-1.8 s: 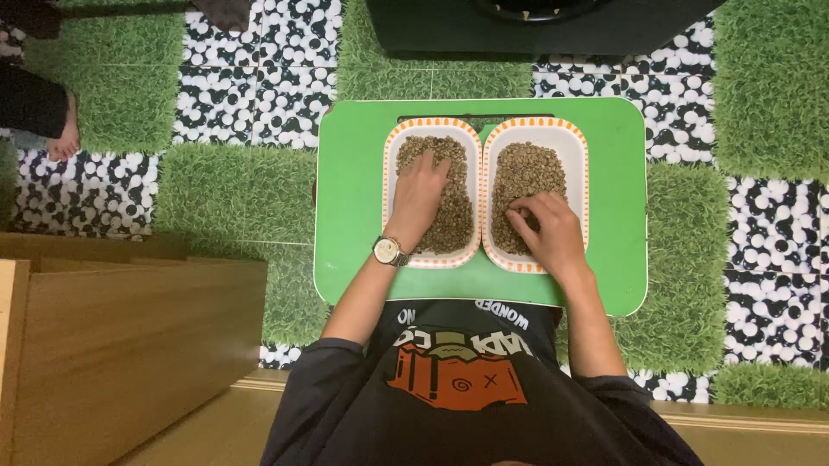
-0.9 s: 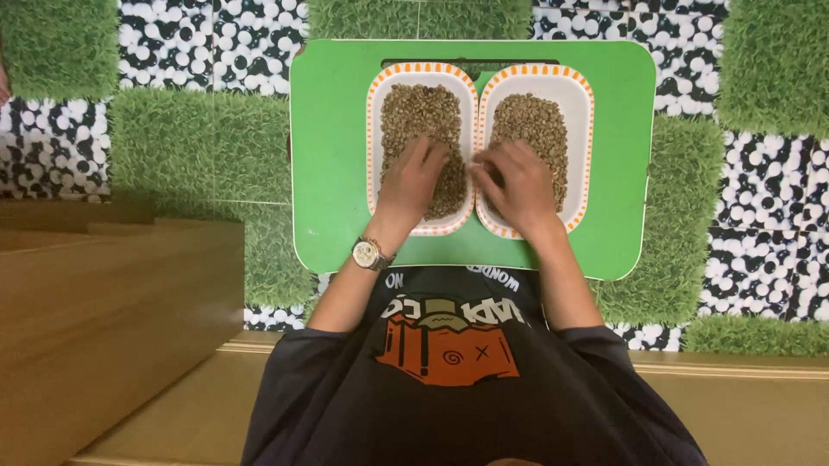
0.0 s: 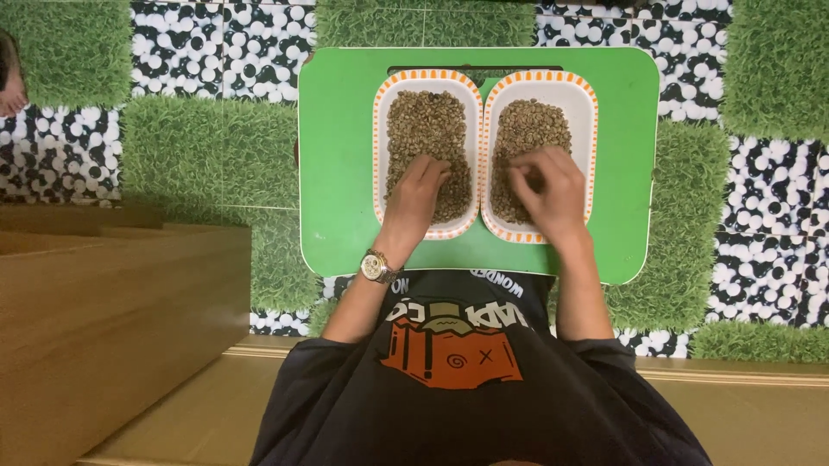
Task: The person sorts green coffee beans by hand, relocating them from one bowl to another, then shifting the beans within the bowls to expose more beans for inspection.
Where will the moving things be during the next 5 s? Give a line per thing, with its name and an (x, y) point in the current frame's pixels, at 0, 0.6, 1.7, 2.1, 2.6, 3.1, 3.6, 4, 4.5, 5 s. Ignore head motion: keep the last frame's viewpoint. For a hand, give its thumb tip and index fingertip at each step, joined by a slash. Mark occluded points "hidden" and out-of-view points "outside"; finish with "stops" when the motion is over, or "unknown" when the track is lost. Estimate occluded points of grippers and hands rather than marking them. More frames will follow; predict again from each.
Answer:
green coffee bean: hidden (464, 180) (471, 192) (512, 178) hidden hidden hidden hidden hidden hidden
green coffee bean: hidden hidden hidden hidden hidden hidden hidden (473, 176) (527, 165) hidden
left hand: (447, 170)/(447, 165) (462, 183)/(460, 179) (481, 194)/(471, 190) (447, 145)/(432, 128) (432, 147)/(436, 134) (441, 141)/(432, 144) (457, 158)/(448, 167) (460, 180)/(476, 176) (457, 178)/(465, 172) (493, 186)/(495, 188)
right hand: (515, 168)/(515, 165) (465, 187)/(476, 182) (474, 197)/(475, 191) (515, 180)/(521, 175) (523, 178)/(533, 176) (520, 176)/(527, 177) (503, 176)/(506, 176) (473, 180)/(477, 177) (526, 169)/(534, 161) (485, 194)/(495, 183)

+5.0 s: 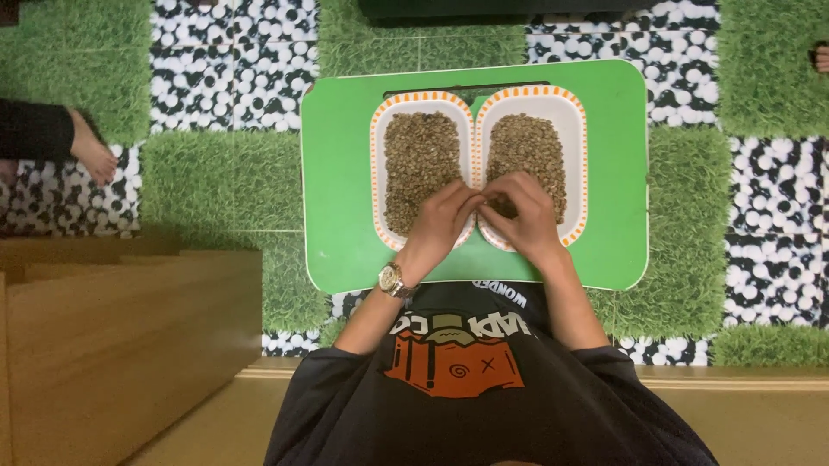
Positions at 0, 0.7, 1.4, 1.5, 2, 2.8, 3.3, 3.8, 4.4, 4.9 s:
green coffee bean: hidden hidden hidden hidden hidden hidden hidden (428, 164) (476, 193) (476, 199)
left hand: (481, 196)/(484, 198) (497, 190)/(503, 193) (478, 174)/(467, 167) (448, 158)/(432, 152) (426, 159)/(419, 146) (430, 170)/(423, 158) (416, 166)/(423, 158) (430, 163)/(424, 163) (474, 197)/(470, 194) (471, 200)/(473, 198)
right hand: (476, 205)/(485, 194) (503, 196)/(509, 188) (526, 185)/(531, 184) (524, 186)/(530, 184) (517, 189)/(520, 186) (513, 190)/(519, 187) (511, 191)/(518, 189) (511, 190)/(515, 187) (484, 196)/(479, 191) (478, 206)/(479, 199)

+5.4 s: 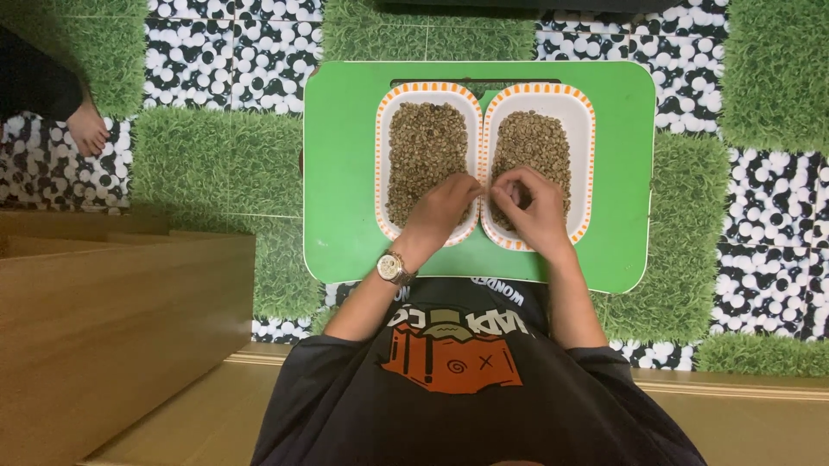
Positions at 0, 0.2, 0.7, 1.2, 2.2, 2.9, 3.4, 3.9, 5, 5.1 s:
green coffee bean: (491, 188) (505, 176) (534, 156) hidden hidden hidden hidden hidden hidden hidden
left hand: (480, 189)/(476, 186) (460, 179)/(465, 172) (451, 163)/(457, 149) (481, 190)/(487, 166) (476, 188)/(479, 166) (460, 172)/(456, 152) (437, 153)/(425, 139) (432, 155)/(428, 152) (444, 153)/(442, 147) (444, 153)/(442, 148)
right hand: (494, 190)/(495, 188) (511, 179)/(507, 175) (539, 159)/(537, 155) (488, 190)/(490, 183) (527, 171)/(533, 166) (506, 182)/(506, 179) (532, 172)/(533, 162) (524, 175)/(527, 166) stops

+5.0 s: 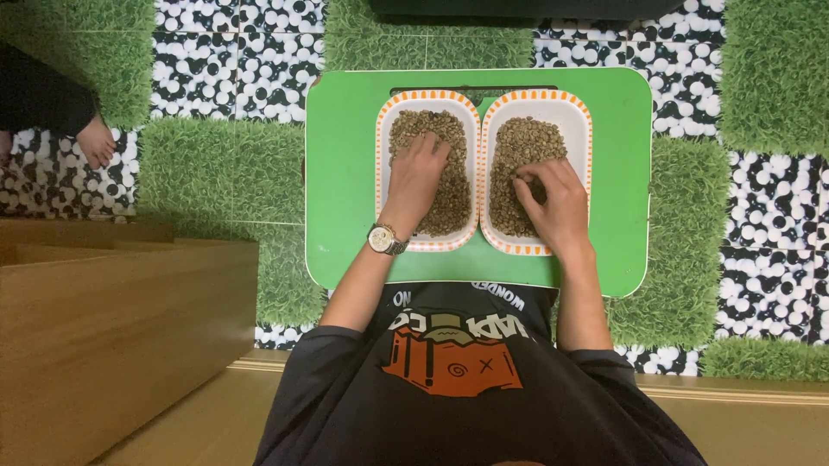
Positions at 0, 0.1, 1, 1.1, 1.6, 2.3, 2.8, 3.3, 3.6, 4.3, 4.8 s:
green coffee bean: hidden hidden (451, 198) (446, 198) (439, 203) (525, 188) hidden hidden hidden hidden hidden
green coffee bean: hidden hidden hidden hidden hidden hidden hidden hidden (464, 188) (483, 203) (531, 186)
left hand: (444, 160)/(441, 154) (443, 160)/(441, 155) (452, 197)/(446, 198) (445, 200)/(440, 200) (440, 210)/(431, 211) (447, 176)/(437, 163) (440, 174)/(441, 169) (444, 176)/(438, 173) (462, 192)/(459, 188) (486, 204)/(472, 207) (522, 201)/(517, 185)
right hand: (518, 181)/(520, 174) (518, 182)/(520, 174) (457, 203)/(456, 197) (448, 205)/(450, 197) (442, 208)/(441, 203) (526, 194)/(532, 187) (522, 191)/(528, 188) (517, 191)/(521, 190) (500, 194)/(498, 189) (487, 207)/(490, 201) (532, 192)/(540, 188)

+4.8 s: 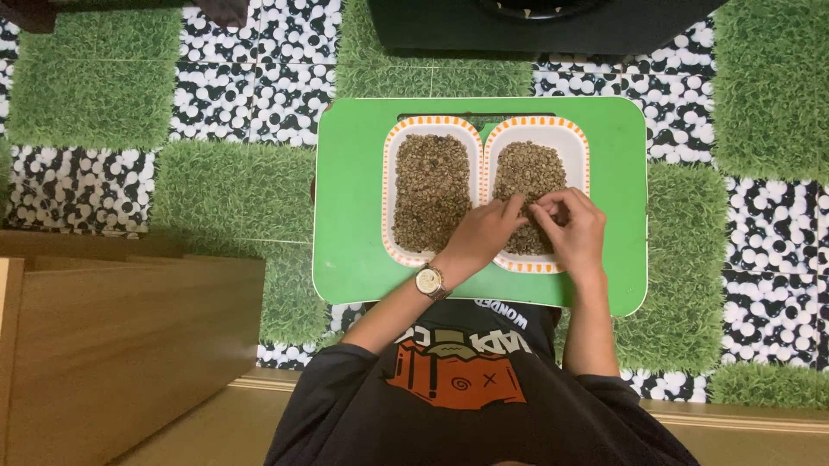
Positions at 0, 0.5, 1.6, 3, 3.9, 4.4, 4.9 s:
left hand: (524, 218)/(519, 203) (450, 200)/(437, 188) (438, 196)/(438, 192) (435, 203)/(433, 198) (435, 203)/(432, 195) (432, 200)/(433, 191) (486, 219)/(488, 202)
right hand: (534, 210)/(541, 206) (533, 208)/(536, 204) (510, 205)/(509, 196) (451, 206)/(454, 201) (458, 209)/(455, 199) (471, 203)/(463, 194) (523, 200)/(524, 195)

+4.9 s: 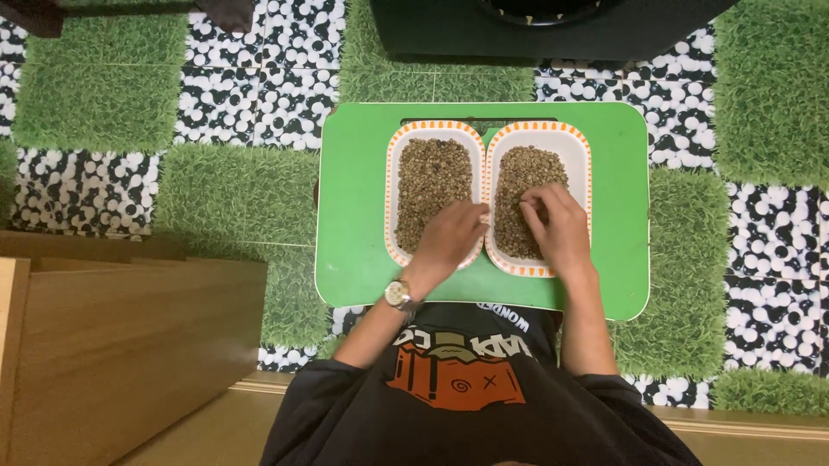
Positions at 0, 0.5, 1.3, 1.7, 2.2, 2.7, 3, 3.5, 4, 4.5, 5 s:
pinch of green coffee beans: hidden hidden (436, 188) (437, 191) (436, 189) (438, 191) (438, 188) (438, 194) (439, 195) (451, 198) (492, 205)
left hand: (487, 224)/(488, 207) (471, 216)/(460, 205) (433, 202)/(433, 192) (436, 200)/(440, 183) (437, 199)/(438, 182) (437, 199)/(438, 179) (434, 200)/(437, 177) (437, 201)/(440, 185) (441, 205)/(439, 189) (455, 207)/(451, 194) (490, 210)/(490, 201)
right hand: (523, 205)/(524, 200) (520, 212)/(521, 208) (455, 197)/(442, 192) (447, 201)/(442, 193) (448, 199)/(440, 186) (447, 196)/(440, 187) (449, 197)/(445, 187) (445, 199)/(446, 199) (446, 196)/(442, 194) (455, 201)/(451, 195) (495, 209)/(489, 198)

